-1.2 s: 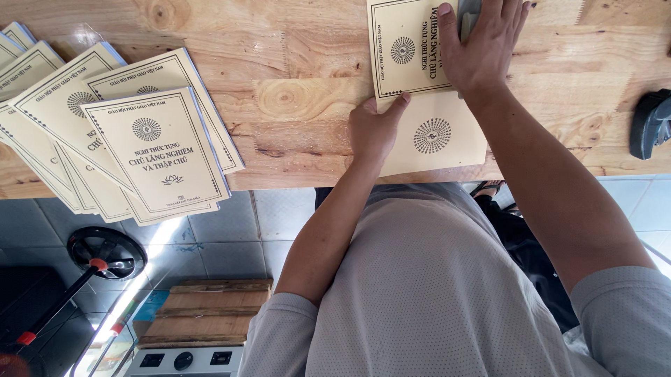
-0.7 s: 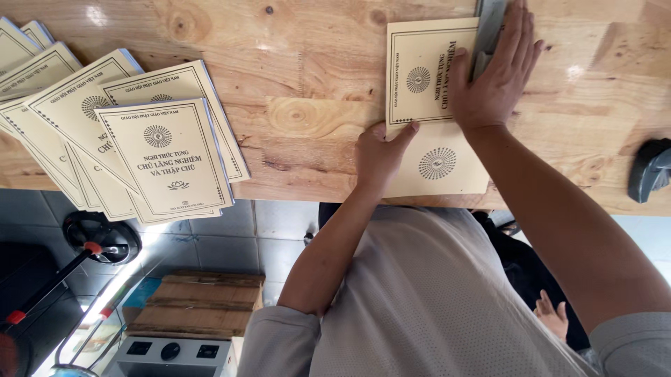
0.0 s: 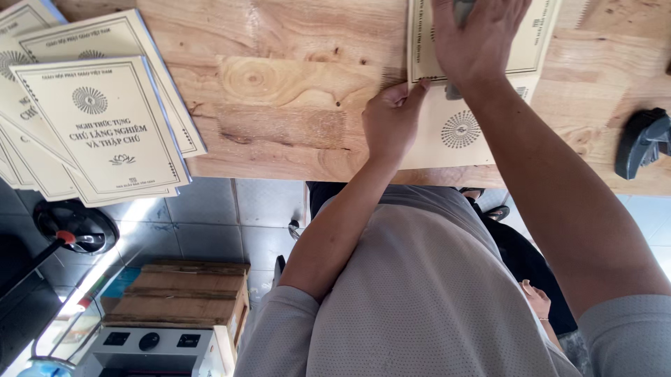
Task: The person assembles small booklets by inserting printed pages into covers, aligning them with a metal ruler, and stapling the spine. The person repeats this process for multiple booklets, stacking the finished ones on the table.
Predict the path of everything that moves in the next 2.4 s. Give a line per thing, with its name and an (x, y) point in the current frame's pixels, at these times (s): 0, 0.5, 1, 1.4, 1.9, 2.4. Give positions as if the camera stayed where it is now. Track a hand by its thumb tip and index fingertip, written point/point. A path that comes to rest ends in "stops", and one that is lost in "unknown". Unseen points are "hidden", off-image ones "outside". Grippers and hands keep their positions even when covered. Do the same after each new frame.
open cream booklet: (472, 78) (466, 81) (471, 81) (471, 76) (464, 74) (466, 93)
left hand: (425, 82)/(423, 92) (427, 83)/(426, 93) (427, 83)/(426, 102) (420, 83)/(414, 98) (412, 82)/(407, 97) (390, 117)/(389, 120)

